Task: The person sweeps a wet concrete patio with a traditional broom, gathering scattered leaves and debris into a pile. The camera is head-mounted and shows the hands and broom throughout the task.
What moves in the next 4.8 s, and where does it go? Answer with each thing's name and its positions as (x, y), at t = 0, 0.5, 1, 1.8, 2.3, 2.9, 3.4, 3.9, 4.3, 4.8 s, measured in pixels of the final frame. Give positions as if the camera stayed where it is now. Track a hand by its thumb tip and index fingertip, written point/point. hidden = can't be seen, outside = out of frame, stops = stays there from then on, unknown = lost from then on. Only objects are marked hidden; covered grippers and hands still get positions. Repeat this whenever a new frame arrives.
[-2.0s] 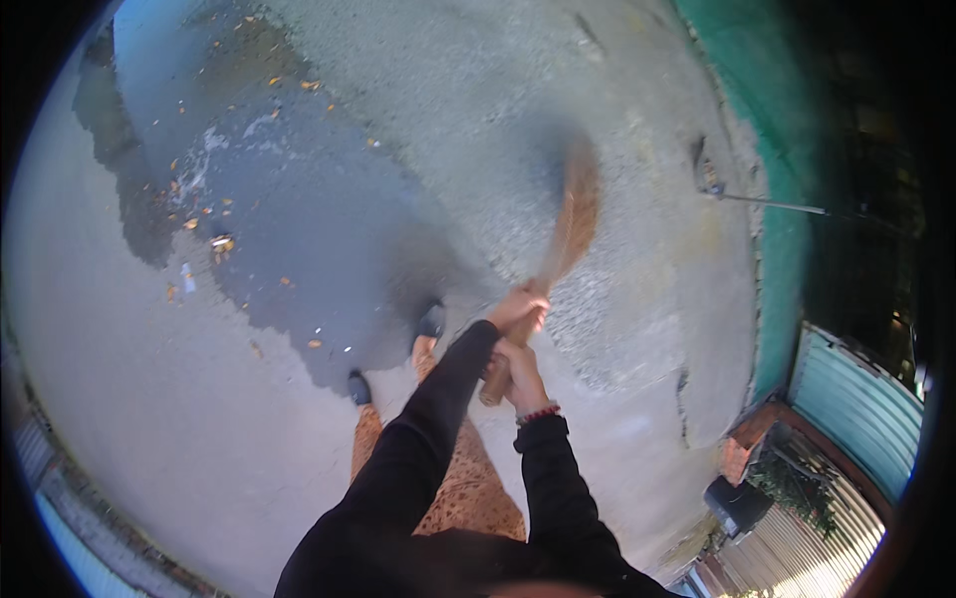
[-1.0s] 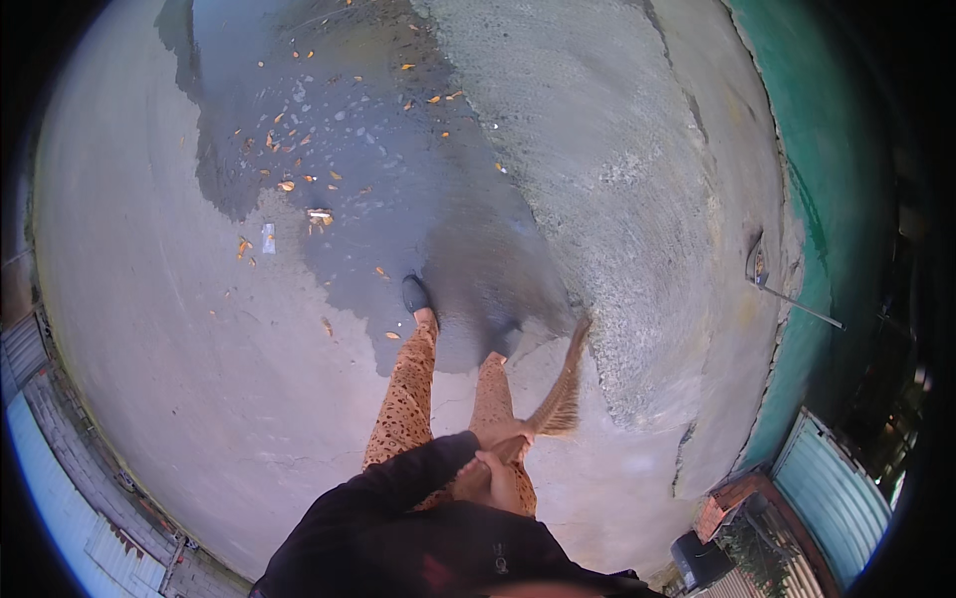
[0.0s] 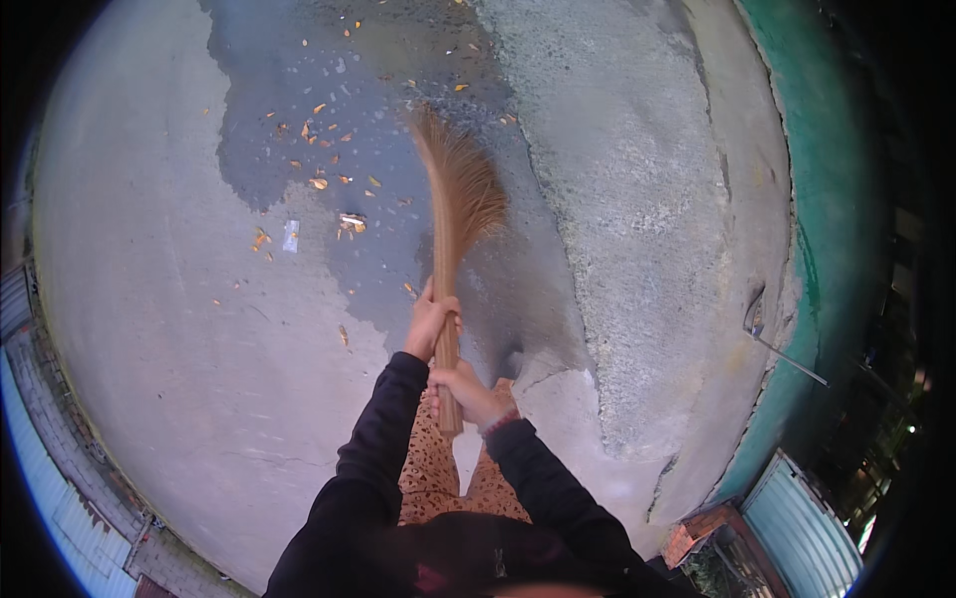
straw broom: (450, 239) (454, 202) (446, 197) (612, 177) (466, 66) (452, 391) (360, 130) (458, 425) (304, 209) (345, 400)
left hand: (465, 313)/(444, 279) (493, 264)/(457, 229) (485, 265)/(453, 234) (605, 277)/(586, 231) (481, 122)/(467, 112) (503, 384)/(506, 389) (424, 127)/(400, 134) (485, 394)/(489, 393) (364, 196)/(347, 212) (378, 376)/(381, 375)
right hand: (439, 384)/(441, 381) (489, 339)/(489, 339) (480, 346)/(483, 342) (562, 354)/(563, 363) (459, 164)/(462, 171) (534, 403)/(542, 402) (471, 201)/(478, 201) (502, 412)/(505, 406) (390, 249)/(401, 249) (373, 394)/(376, 388)

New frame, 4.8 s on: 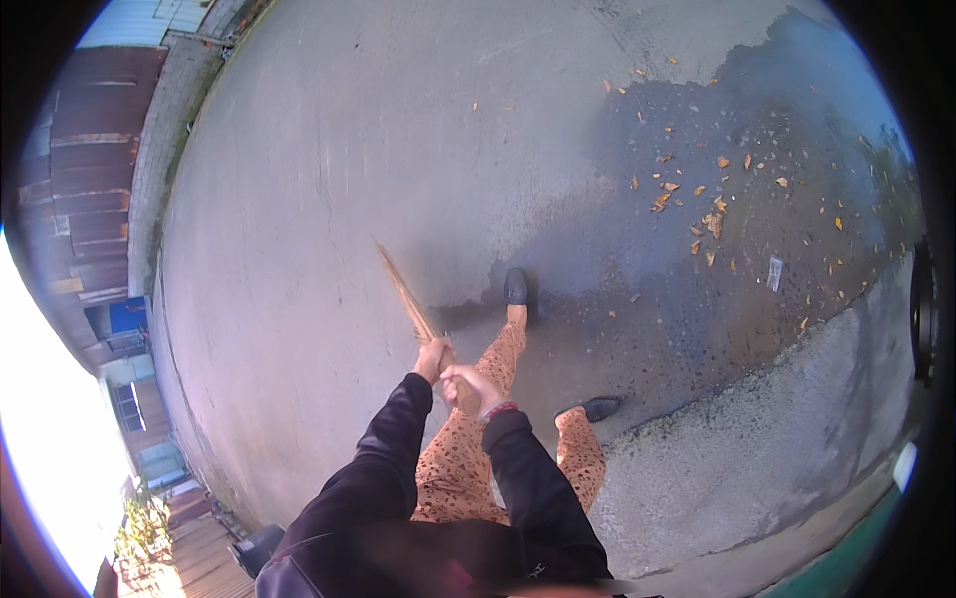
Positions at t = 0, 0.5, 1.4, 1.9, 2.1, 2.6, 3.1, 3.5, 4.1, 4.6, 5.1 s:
straw broom: (423, 326) (533, 150) (502, 103) (341, 178) (420, 108) (628, 19) (566, 2) outside outside outside outside
left hand: (450, 343)/(451, 342) (522, 221)/(530, 202) (524, 155)/(524, 152) (359, 204)/(357, 206) (450, 146)/(449, 150) (618, 67)/(606, 63) (586, 46)/(570, 49) outside outside outside outside
right hand: (441, 374)/(448, 376) (463, 261)/(466, 262) (469, 188)/(470, 195) (342, 203)/(347, 206) (440, 137)/(448, 142) (559, 72)/(561, 78) (579, 34)/(578, 35) outside outside outside outside

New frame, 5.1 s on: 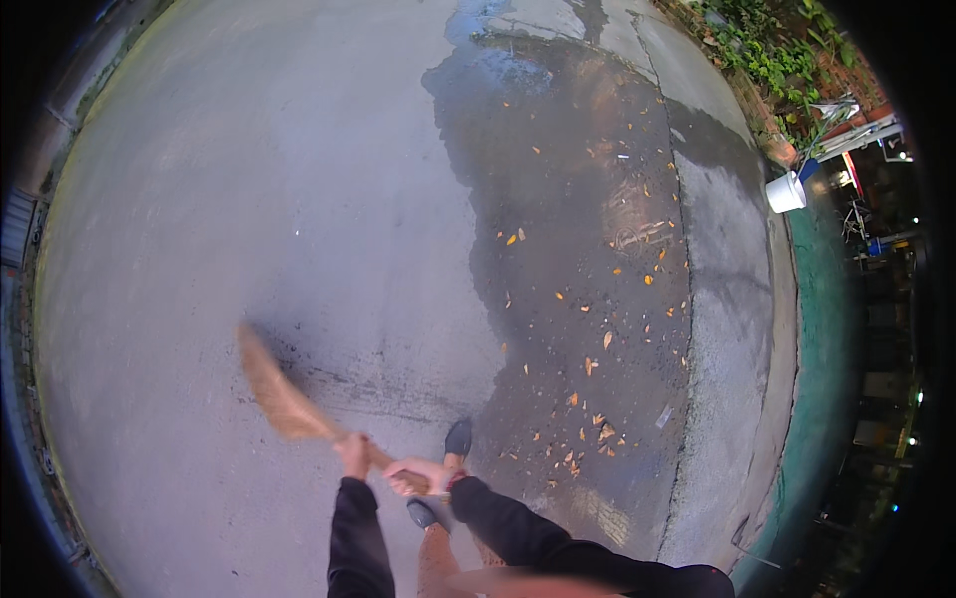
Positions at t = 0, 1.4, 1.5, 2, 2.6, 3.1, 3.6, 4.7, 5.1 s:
straw broom: (306, 416) (525, 403) (500, 322) (537, 442) (558, 380) (505, 538) (600, 411) (565, 532) (612, 391)
left hand: (360, 433)/(359, 435) (441, 407)/(437, 406) (417, 313)/(413, 313) (436, 477)/(443, 453) (498, 414)/(494, 409) (448, 548)/(443, 544) (509, 477)/(510, 455) (505, 550)/(501, 545) (572, 419)/(569, 418)
right hand: (383, 471)/(391, 476) (404, 360)/(396, 357) (371, 275)/(365, 279) (387, 463)/(389, 456) (466, 454)/(460, 443) (420, 528)/(415, 526) (466, 514)/(461, 511) (506, 528)/(498, 523) (547, 436)/(537, 437)

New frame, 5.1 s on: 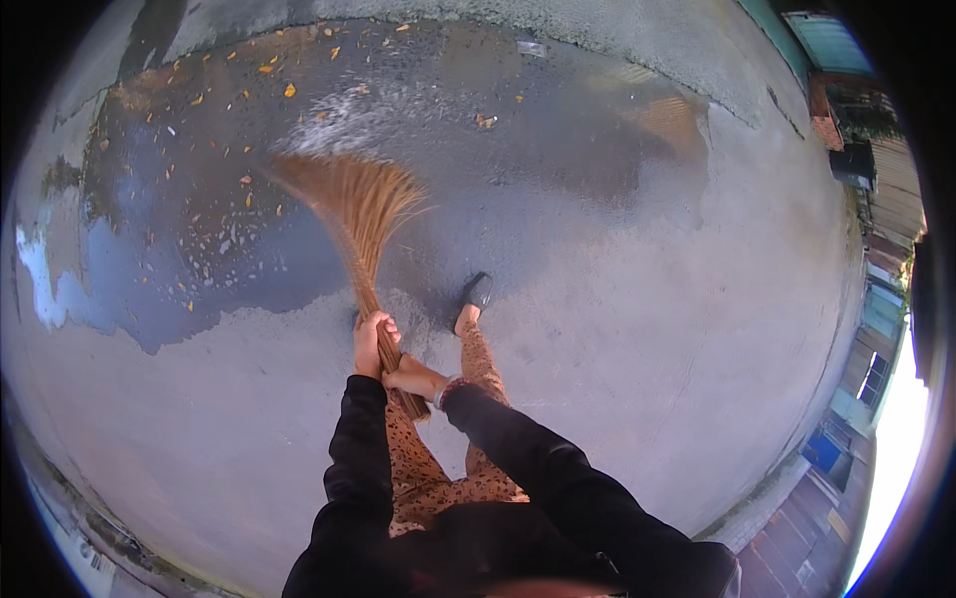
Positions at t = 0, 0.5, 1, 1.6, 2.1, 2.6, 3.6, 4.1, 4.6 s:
straw broom: (363, 254) (638, 294) (434, 203) (694, 247) (493, 144) (572, 119) (550, 62) (644, 98) (474, 39)
left hand: (390, 312)/(389, 315) (633, 342)/(625, 326) (454, 267)/(449, 267) (544, 287)/(539, 277) (365, 324)/(367, 319) (595, 213)/(579, 210) (610, 145)/(579, 138) (641, 132)/(633, 133) (543, 90)/(513, 89)
right hand: (388, 382)/(394, 375) (604, 376)/(601, 376) (458, 331)/(461, 319) (656, 290)/(657, 294) (453, 271)/(472, 261) (584, 270)/(575, 257) (641, 185)/(619, 177) (610, 145)/(608, 148) (585, 120)/(565, 121)

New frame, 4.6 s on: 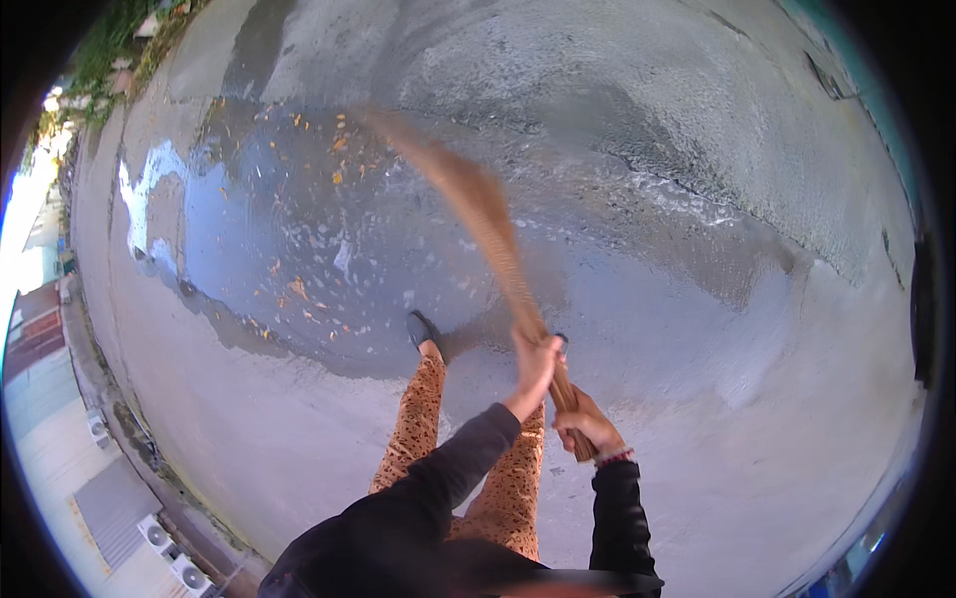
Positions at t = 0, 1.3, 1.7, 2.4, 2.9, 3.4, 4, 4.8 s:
straw broom: (500, 254) (373, 198) (416, 189) (345, 232) (295, 219) (318, 186) (296, 201) (220, 202)
left hand: (558, 339)/(533, 319) (416, 254)/(411, 235) (440, 271)/(441, 238) (372, 305)/(369, 274) (312, 252)/(317, 233) (330, 222)/(344, 198) (321, 253)/(322, 233) (245, 207)/(239, 215)
right hand: (557, 421)/(554, 394) (368, 320)/(379, 316) (399, 335)/(411, 332) (321, 368)/(327, 370) (280, 308)/(287, 309) (305, 280)/(313, 281) (290, 324)/(299, 320) (228, 233)/(237, 232)

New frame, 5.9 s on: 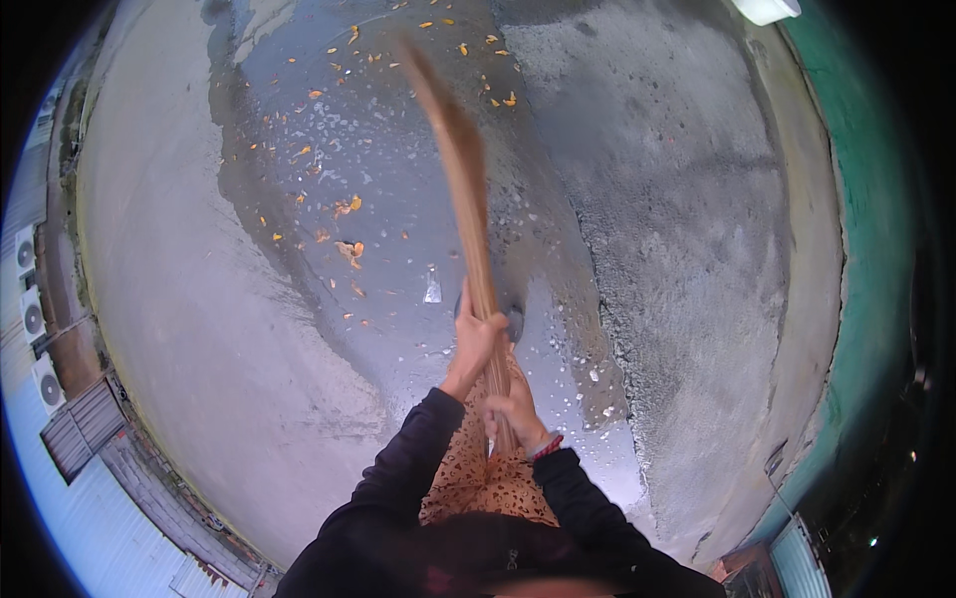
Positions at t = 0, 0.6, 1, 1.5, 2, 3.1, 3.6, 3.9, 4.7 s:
straw broom: (472, 232) (477, 161) (413, 81) (414, 67) (438, 24) (419, 194) (344, 166) (580, 331) (352, 237)
left hand: (504, 319)/(471, 278) (448, 233)/(449, 207) (437, 138)/(412, 120) (456, 125)/(431, 114) (498, 91)/(463, 80) (468, 122)/(476, 142) (433, 124)/(412, 159) (595, 282)/(595, 301) (402, 198)/(395, 231)
right hand: (490, 398)/(491, 394) (387, 269)/(386, 274) (401, 188)/(405, 194) (422, 174)/(426, 180) (460, 115)/(469, 119) (466, 96)/(469, 89) (511, 147)/(521, 150) (571, 182)/(567, 182) (494, 75)/(482, 75)

